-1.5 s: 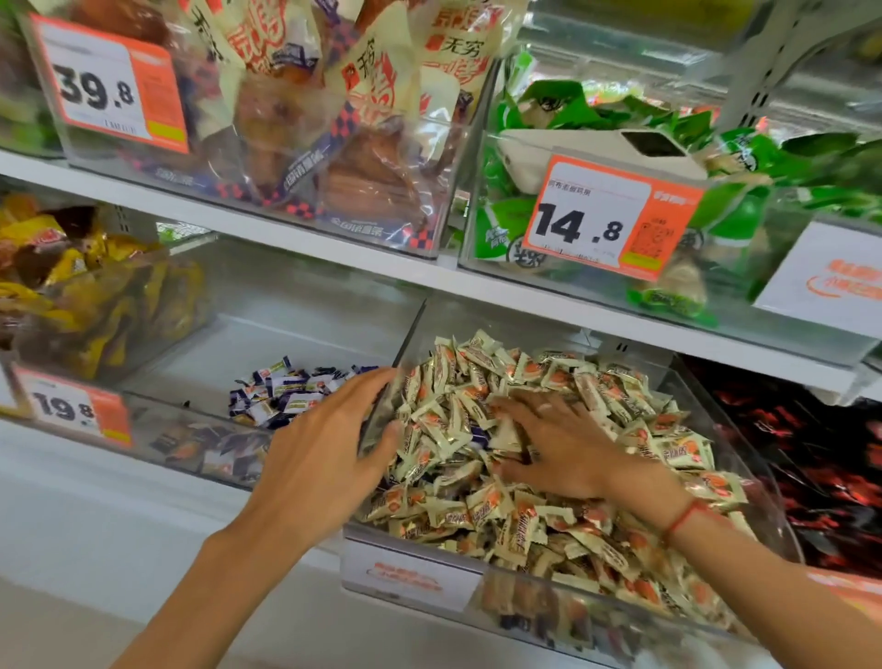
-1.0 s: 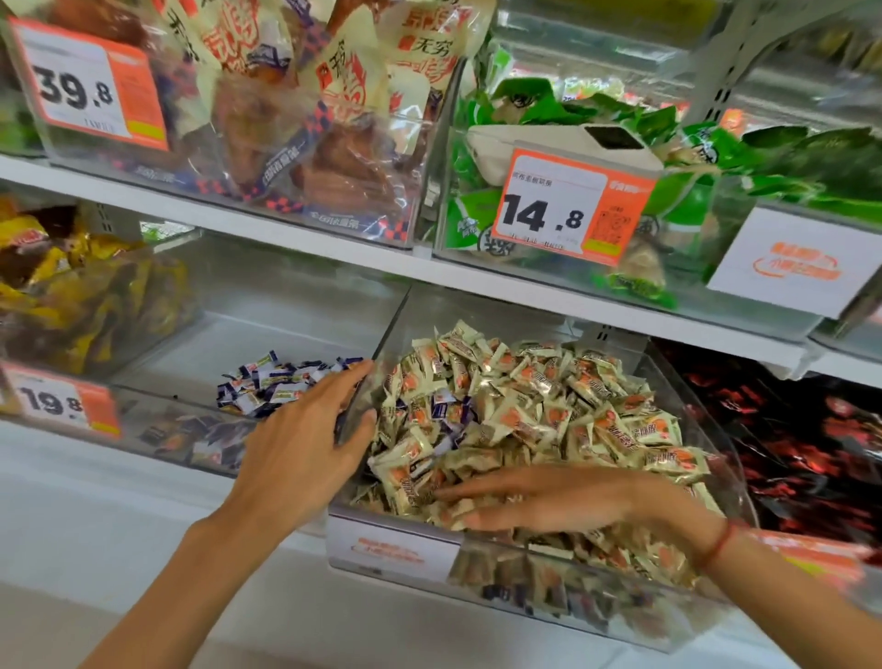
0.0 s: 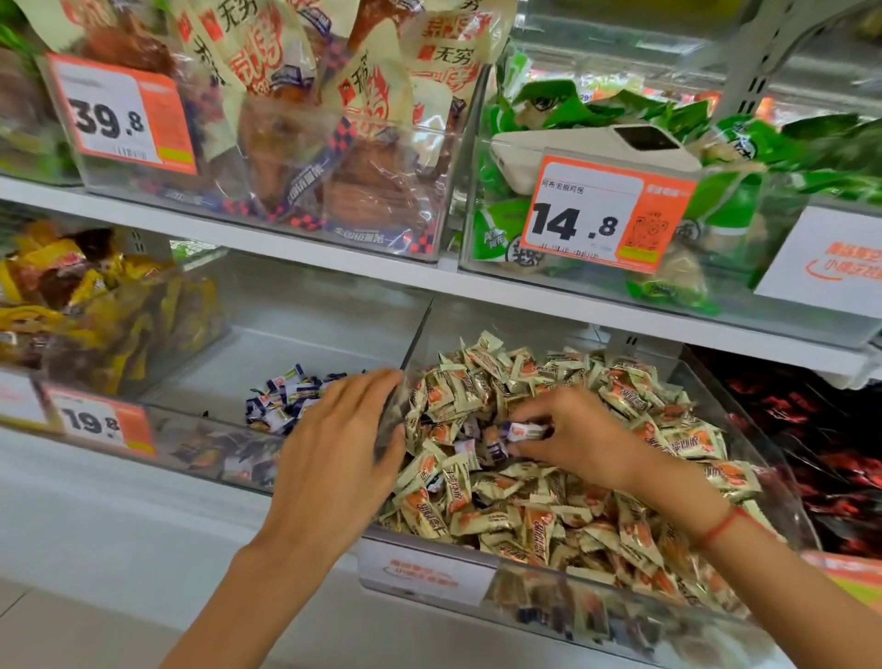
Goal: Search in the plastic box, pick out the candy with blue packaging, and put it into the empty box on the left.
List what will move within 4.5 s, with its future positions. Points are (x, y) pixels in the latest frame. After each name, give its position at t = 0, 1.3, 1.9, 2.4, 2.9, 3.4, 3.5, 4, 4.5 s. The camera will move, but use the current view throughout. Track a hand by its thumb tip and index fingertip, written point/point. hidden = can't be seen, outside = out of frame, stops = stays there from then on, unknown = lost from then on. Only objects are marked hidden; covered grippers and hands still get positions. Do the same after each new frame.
blue wrapped candy: (521, 432) (410, 375) (323, 362) hidden hidden hidden hidden hidden hidden
blue wrapped candy: (493, 450) (530, 439) (435, 371) hidden hidden hidden hidden hidden hidden
blue wrapped candy: hidden hidden hidden hidden hidden (513, 377) (485, 371) (378, 367) (382, 365)
left hand: (402, 434)/(404, 375) (417, 388)/(411, 367) (311, 370)/(320, 348) (319, 398)/(334, 374) (478, 431)/(508, 408) (521, 396)/(526, 371) (495, 390)/(499, 363) (389, 375)/(385, 358) (390, 373)/(384, 357)
right hand: (504, 451)/(492, 432) (507, 457)/(522, 429) (426, 367)/(403, 365) (406, 358)/(384, 351) (466, 459)/(466, 446) (530, 387)/(513, 378) (518, 381)/(499, 371) (411, 485)/(413, 439) (493, 437)/(491, 408)

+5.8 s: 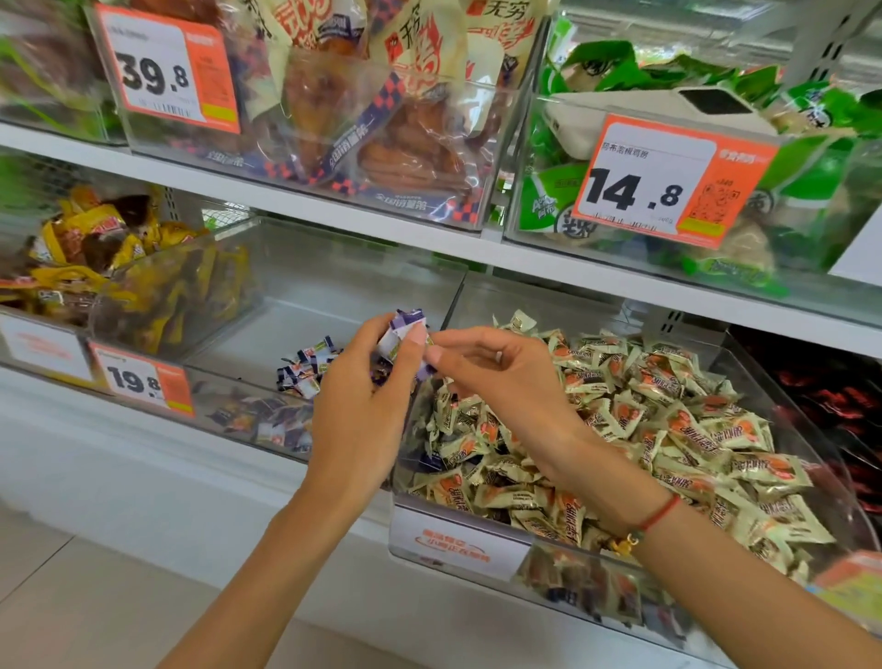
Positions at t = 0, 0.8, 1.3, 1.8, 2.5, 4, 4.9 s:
blue wrapped candy: hidden hidden (455, 410) (455, 402) (492, 396) (422, 355) hidden
left hand: (422, 327)/(426, 319) (434, 392)/(436, 343) (430, 389)/(435, 343) (434, 389)/(439, 340) (466, 389)/(453, 337) (425, 354)/(426, 335) (445, 358)/(432, 320)
right hand: (431, 355)/(426, 342) (450, 430)/(448, 393) (575, 491)/(535, 463) (448, 426)/(448, 385) (476, 419)/(491, 417) (469, 374)/(457, 351) (475, 378)/(472, 345)

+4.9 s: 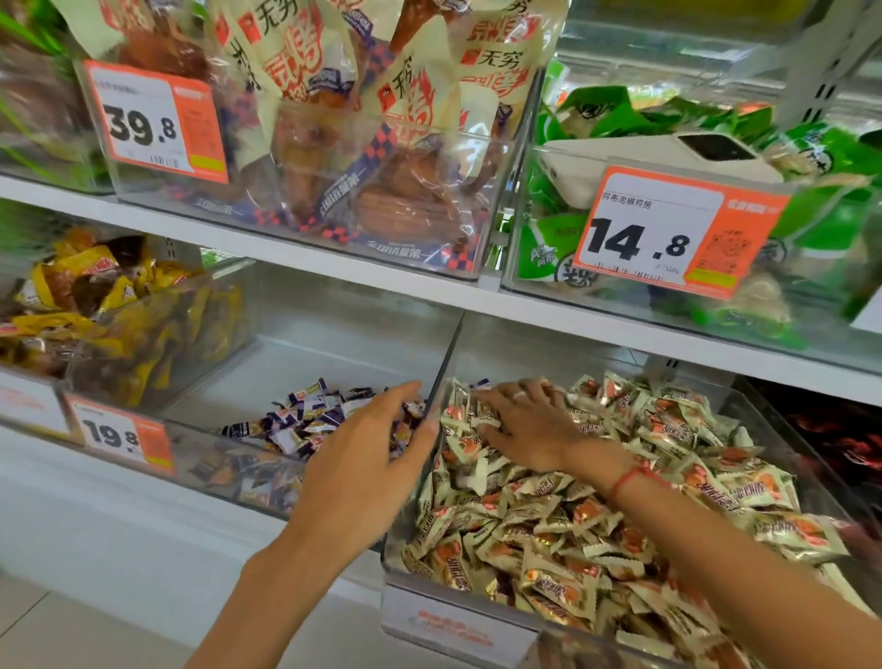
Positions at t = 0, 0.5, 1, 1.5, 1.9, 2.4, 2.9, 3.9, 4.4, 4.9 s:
blue wrapped candy: hidden (490, 427) (485, 444) (488, 403) (421, 378) (428, 394) (470, 415) (404, 386) hidden hidden
blue wrapped candy: hidden hidden hidden hidden hidden (607, 422) (585, 422) (432, 370) hidden hidden
left hand: (441, 413)/(427, 369) (429, 428)/(433, 381) (446, 432)/(444, 398) (462, 425)/(448, 379) (430, 375)/(439, 363) (436, 390)/(440, 384) (481, 421)/(475, 395) (441, 376)/(440, 351) (381, 421)/(390, 395) (563, 443)/(588, 416)
right hand: (475, 423)/(471, 387) (515, 521)/(484, 539) (490, 441)/(482, 439) (489, 421)/(497, 408) (481, 446)/(460, 431) (537, 480)/(529, 444) (596, 417)/(578, 406) (495, 392)/(482, 373) (574, 423)/(550, 398) (597, 520)/(557, 454)

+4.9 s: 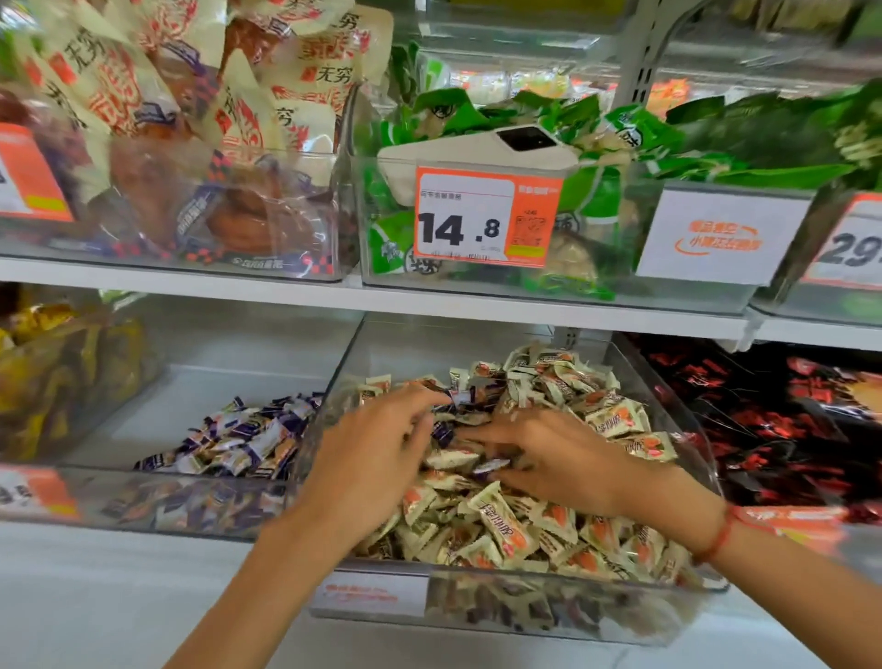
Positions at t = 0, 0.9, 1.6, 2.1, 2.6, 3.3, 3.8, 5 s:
blue wrapped candy: hidden (511, 389) (235, 382) hidden hidden hidden hidden hidden
blue wrapped candy: hidden hidden (452, 419) (276, 404) hidden hidden hidden hidden
blue wrapped candy: hidden hidden hidden hidden hidden hidden (539, 449) (601, 413)
left hand: (437, 413)/(459, 385) (436, 458)/(425, 444) (243, 387)/(252, 390) (230, 433)/(225, 407) (331, 418)/(322, 376) (339, 434)/(336, 393) (456, 482)/(475, 461) (511, 426)/(520, 414)
right hand: (482, 473)/(443, 424) (508, 396)/(486, 380) (431, 441)/(436, 422) (270, 408)/(251, 379) (448, 393)/(426, 376) (443, 446)/(435, 409) (539, 473)/(529, 432) (596, 431)/(590, 423)

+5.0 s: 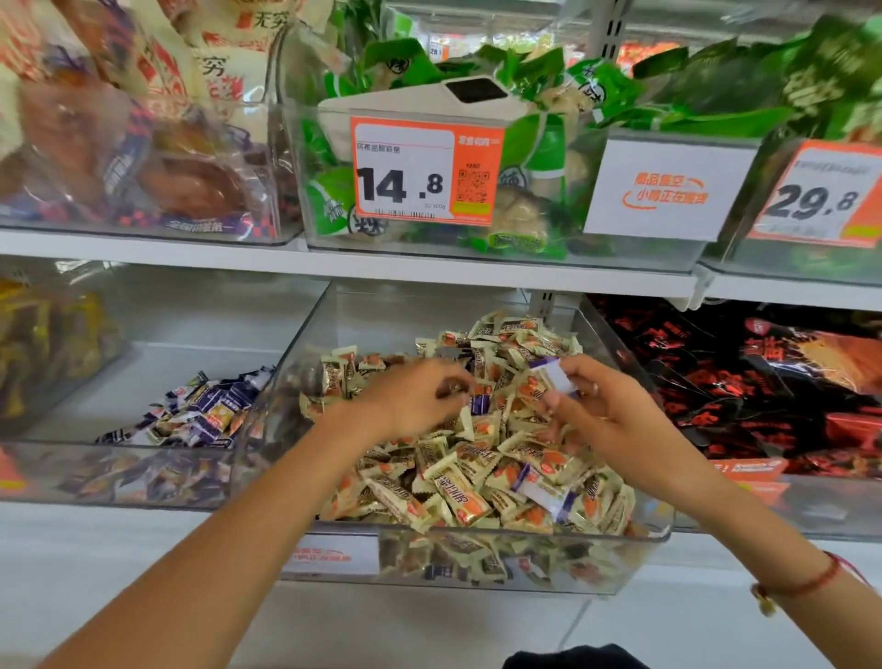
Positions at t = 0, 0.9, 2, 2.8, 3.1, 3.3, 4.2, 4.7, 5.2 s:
blue wrapped candy: (553, 375) (537, 472) (500, 410) hidden hidden hidden hidden hidden hidden
blue wrapped candy: (543, 492) hidden (461, 422) hidden hidden hidden hidden hidden hidden
blue wrapped candy: (478, 401) (364, 383) (242, 344) hidden hidden hidden hidden hidden hidden
blue wrapped candy: hidden hidden hidden hidden hidden hidden hidden (448, 369) (240, 338)
left hand: (471, 392)/(481, 381) (353, 404)/(359, 369) (234, 365)/(236, 344) (201, 376)/(219, 349) (276, 382)/(269, 343) (273, 385)/(276, 349) (440, 394)/(451, 377) (436, 377)/(445, 356) (250, 338)/(252, 333)
right hand: (548, 392)/(543, 385) (522, 488)/(483, 464) (472, 425)/(458, 400) (267, 373)/(250, 351) (433, 375)/(430, 350) (443, 406)/(425, 377) (474, 449)/(458, 412) (450, 386)/(457, 357) (365, 364)/(354, 353)

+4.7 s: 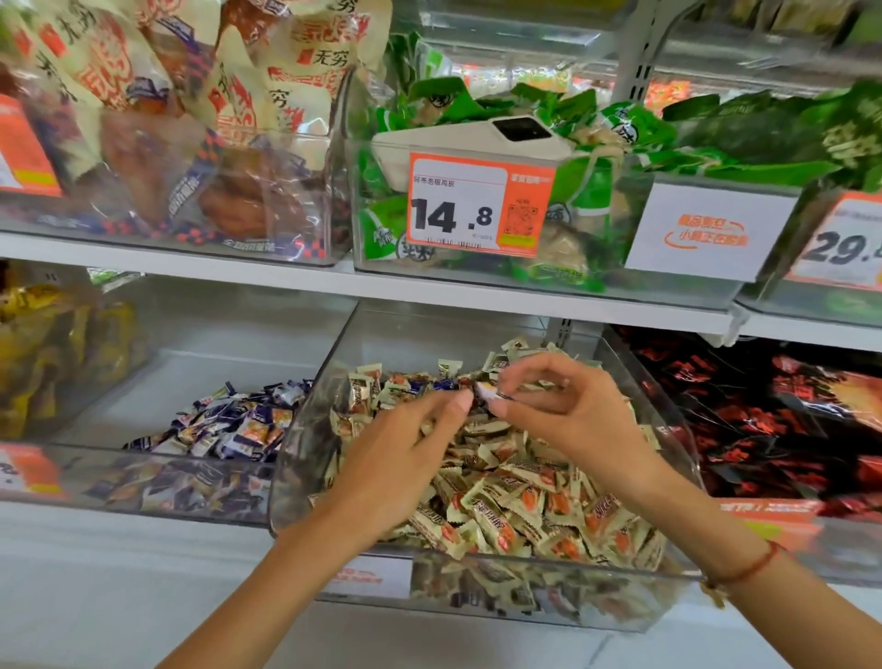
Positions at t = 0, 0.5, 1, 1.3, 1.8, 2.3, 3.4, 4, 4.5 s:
blue wrapped candy: (489, 395) (288, 354) (312, 363) hidden hidden hidden hidden hidden hidden
blue wrapped candy: hidden hidden (363, 354) (336, 367) (318, 378) (321, 383) (301, 385) (302, 387) (263, 361)
blue wrapped candy: hidden hidden hidden hidden hidden hidden (476, 393) (413, 375) (357, 359)
left hand: (478, 401)/(482, 381) (298, 355)/(300, 351) (315, 359)/(323, 361) (315, 352)/(349, 372) (332, 378)/(321, 374) (337, 389)/(332, 375) (316, 388)/(305, 386) (314, 388)/(309, 384) (276, 354)/(280, 369)
right hand: (491, 411)/(498, 382) (395, 383)/(385, 372) (371, 368)/(368, 345) (349, 376)/(347, 365) (435, 371)/(424, 362) (417, 408)/(382, 376) (467, 401)/(453, 402) (388, 414)/(380, 406) (338, 370)/(327, 370)

